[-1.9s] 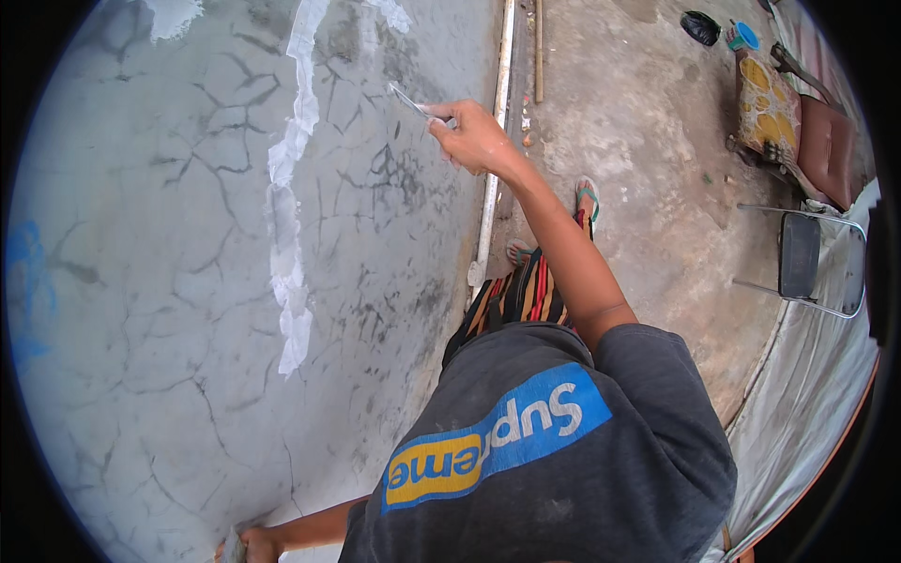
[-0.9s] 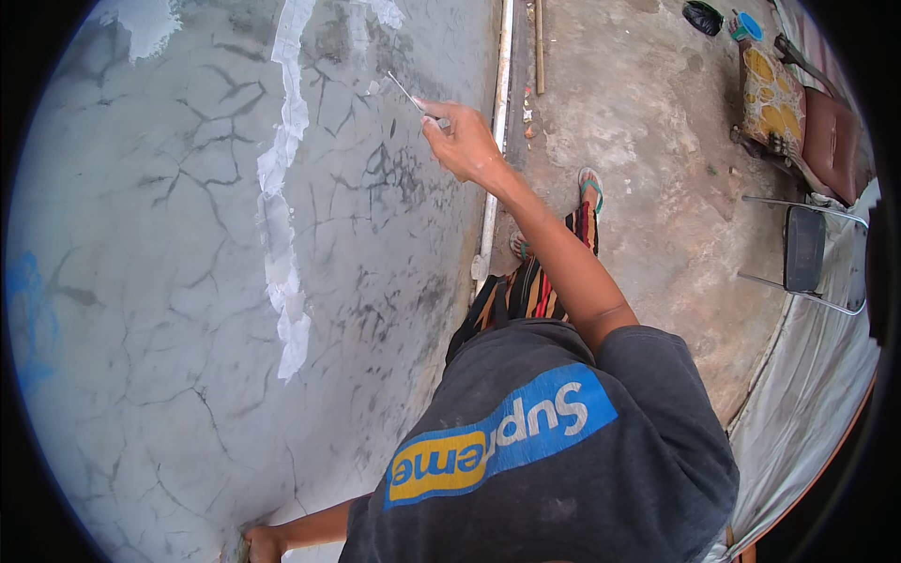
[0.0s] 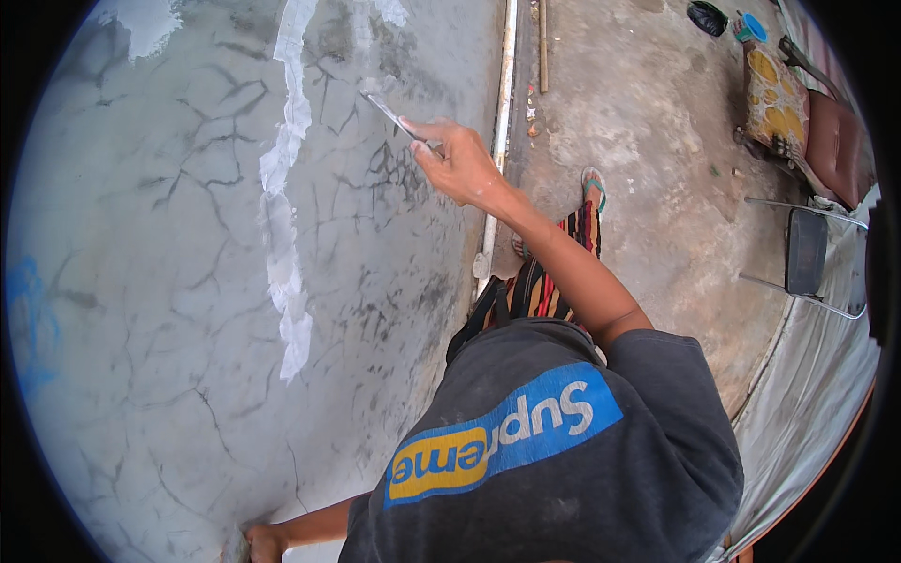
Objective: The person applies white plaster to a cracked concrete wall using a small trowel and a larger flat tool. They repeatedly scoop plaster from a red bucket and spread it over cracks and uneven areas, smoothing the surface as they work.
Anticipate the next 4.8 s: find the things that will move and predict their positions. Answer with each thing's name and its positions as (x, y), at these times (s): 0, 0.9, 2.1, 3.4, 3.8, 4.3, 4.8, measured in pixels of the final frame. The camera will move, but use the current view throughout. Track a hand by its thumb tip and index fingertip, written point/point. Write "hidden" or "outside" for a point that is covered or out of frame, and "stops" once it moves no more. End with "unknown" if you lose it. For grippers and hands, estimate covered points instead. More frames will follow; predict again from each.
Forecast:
small putty knife: (400, 122) (387, 141) (393, 120) (407, 99) (419, 80) (386, 125) (537, 267)
wide flat metal scraper: (237, 546) (235, 547) (226, 546) (259, 545) (253, 543) (251, 546) outside
left hand: (227, 559)/outside (234, 562)/outside outside outside outside outside outside
right hand: (412, 144)/(404, 116) (405, 159)/(393, 131) (406, 147)/(396, 118) (429, 99)/(438, 114) (444, 89)/(450, 102) (416, 136)/(410, 136) (553, 276)/(545, 272)

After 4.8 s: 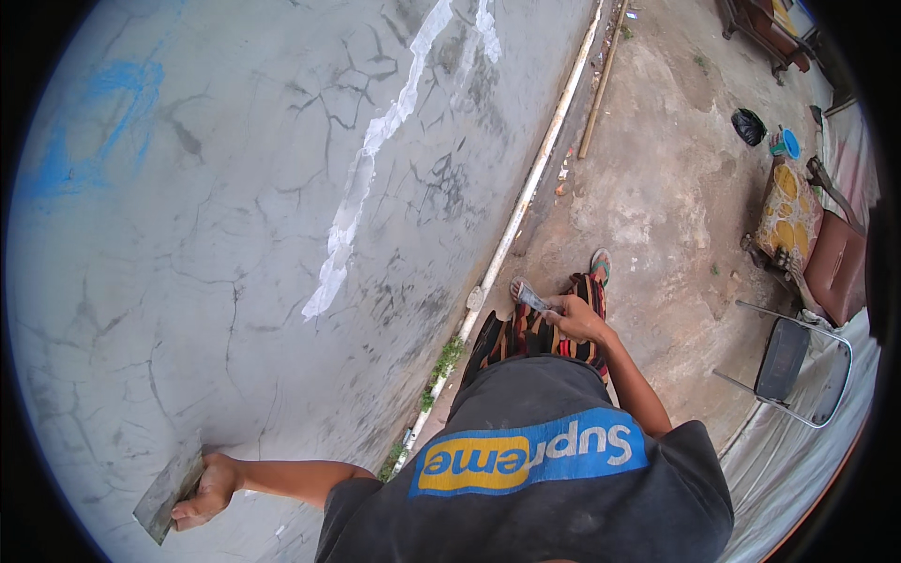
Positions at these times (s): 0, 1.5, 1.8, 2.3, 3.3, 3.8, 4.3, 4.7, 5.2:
small putty knife: (536, 303) (755, 232) (777, 237) (785, 114) (795, 39) hidden (779, 12) outside hidden
wide flat metal scraper: (169, 491) (576, 205) (669, 43) (623, 91) outside outside hidden hidden hidden
left hand: (174, 506)/(161, 494) (578, 203)/(568, 209) (671, 47)/(655, 38) (631, 85)/(616, 88) outside outside unknown
right hand: (549, 314)/(542, 309) (753, 230)/(749, 232) (774, 234)/(771, 238) (784, 115)/(783, 119) (792, 36)/(796, 44) unknown

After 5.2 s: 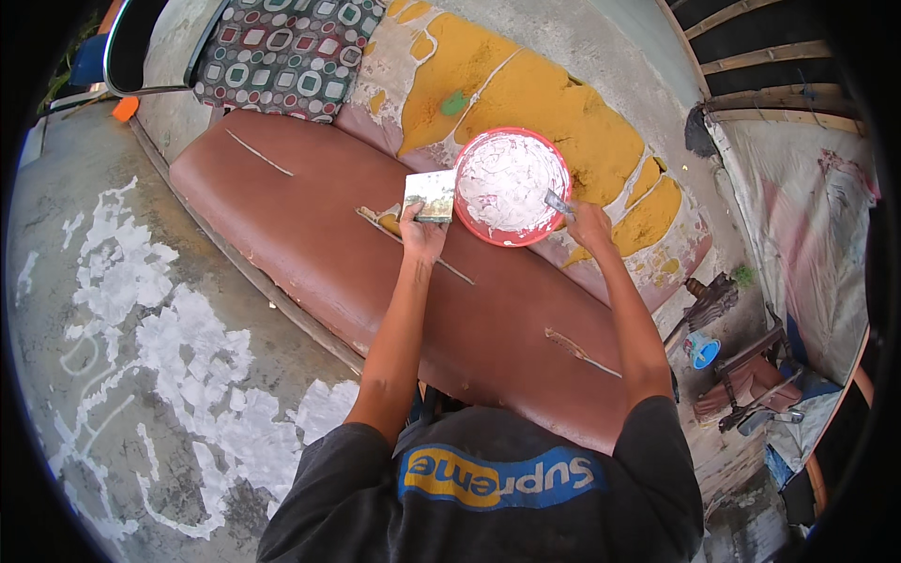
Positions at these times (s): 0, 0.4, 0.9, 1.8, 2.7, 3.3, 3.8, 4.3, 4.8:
small putty knife: (562, 207) (540, 169) (530, 183) (512, 208) (512, 209) (538, 234) (510, 190) (496, 190) (485, 193)
wide flat metal scraper: (429, 196) (436, 192) (456, 191) (454, 194) (467, 210) (469, 224) (427, 195) (441, 206) (441, 209)
left hand: (420, 202)/(425, 188) (426, 196)/(439, 179) (443, 196)/(455, 179) (440, 199)/(454, 183) (453, 204)/(460, 183) (453, 210)/(466, 175) (409, 191)/(427, 179) (423, 202)/(438, 190) (425, 203)/(438, 192)
right hand: (571, 217)/(568, 207) (553, 178)/(550, 176) (544, 203)/(541, 201) (519, 215)/(510, 208) (531, 232)/(516, 208) (571, 261)/(546, 242) (524, 196)/(520, 193) (509, 193)/(508, 190) (496, 196)/(493, 191)

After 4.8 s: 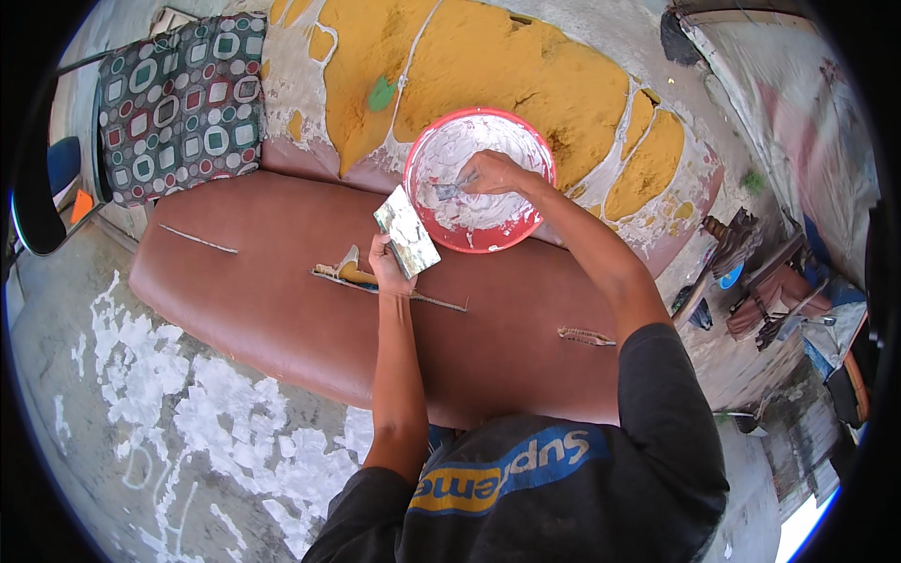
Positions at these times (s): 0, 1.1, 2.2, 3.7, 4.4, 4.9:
small putty knife: (453, 189) (542, 304) (682, 422) (572, 358) (544, 203) (507, 259)
wide flat metal scraper: (407, 232) (420, 290) (518, 362) (451, 309) (409, 252) (443, 236)
left hand: (385, 233)/(397, 211) (395, 293)/(406, 249) (490, 389)/(510, 298) (418, 325)/(433, 267) (402, 261)/(375, 241) (448, 241)/(409, 210)
right hand: (467, 190)/(462, 183) (563, 318)/(545, 297) (687, 427)/(693, 430) (606, 366)/(592, 363) (534, 229)/(541, 211) (529, 279)/(513, 259)

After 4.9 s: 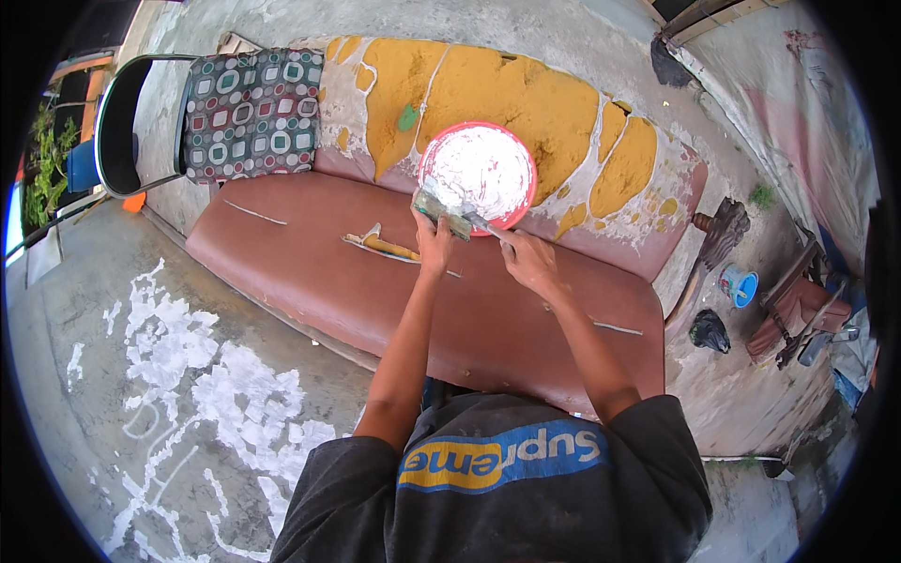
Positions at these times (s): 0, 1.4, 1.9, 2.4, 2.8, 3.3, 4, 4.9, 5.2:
small putty knife: (489, 228) (537, 197) (551, 150) (265, 329) (228, 387) (224, 415) (254, 445) (243, 456) (240, 460)
wide flat metal scraper: (442, 213) (372, 309) (345, 360) hidden hidden hidden (284, 459) hidden hidden
red plaster bucket: (477, 177) (485, 168) (469, 145) (271, 363) (270, 403) (253, 427) (255, 426) (333, 454) (363, 459)
left hand: (445, 215)/(418, 193) (367, 330)/(338, 308) (345, 373)/(346, 348) (291, 411)/(298, 387) (302, 425)/(300, 416) (273, 442)/(278, 440) (278, 443)/(280, 443) (348, 465)/(350, 453) (378, 468)/(381, 456)
right hand: (507, 244)/(494, 229) (524, 199)/(543, 194) (539, 166)/(559, 156) (292, 349)/(291, 339) (235, 392)/(234, 383) (217, 409)/(219, 409) (248, 441)/(253, 441) (241, 456)/(244, 452) (245, 463)/(241, 456)

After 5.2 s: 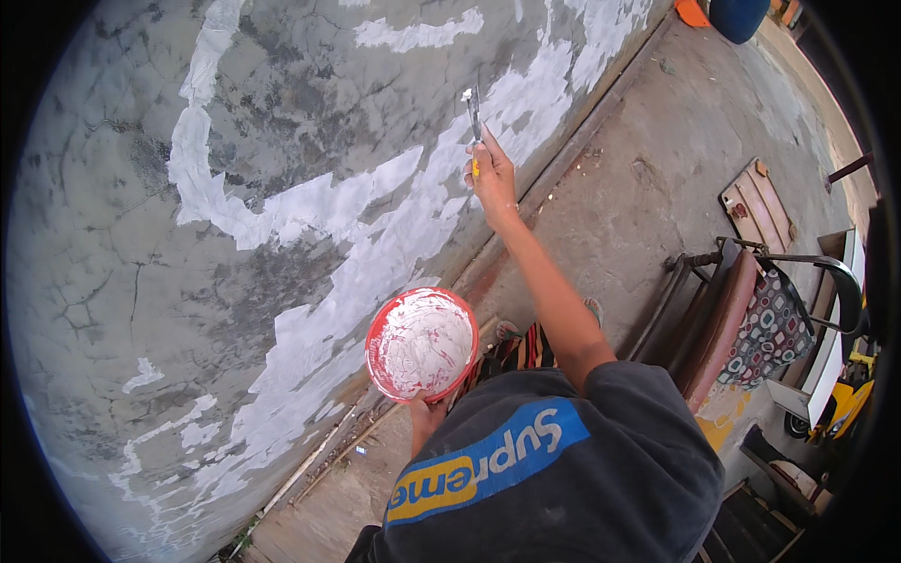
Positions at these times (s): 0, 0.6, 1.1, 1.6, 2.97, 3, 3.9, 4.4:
small putty knife: (476, 127) (442, 123) (460, 115) (434, 121) (488, 108) (489, 110) (575, 285) (565, 290)
red plaster bucket: (422, 346) (429, 342) (435, 336) (435, 339) (454, 328) (456, 327) (484, 281) (490, 282)
left hand: (429, 392)/(432, 378) (435, 389)/(441, 376) (440, 383)/(443, 367) (436, 386)/(440, 372) (444, 379)/(451, 364) (445, 380)/(451, 365) (476, 344)/(464, 324) (479, 347)/(465, 328)
right hand: (476, 147)/(479, 127) (444, 145)/(444, 119) (467, 133)/(463, 112) (436, 139)/(441, 115) (499, 123)/(485, 109) (501, 125)/(486, 111) (592, 288)/(577, 275) (580, 292)/(566, 280)

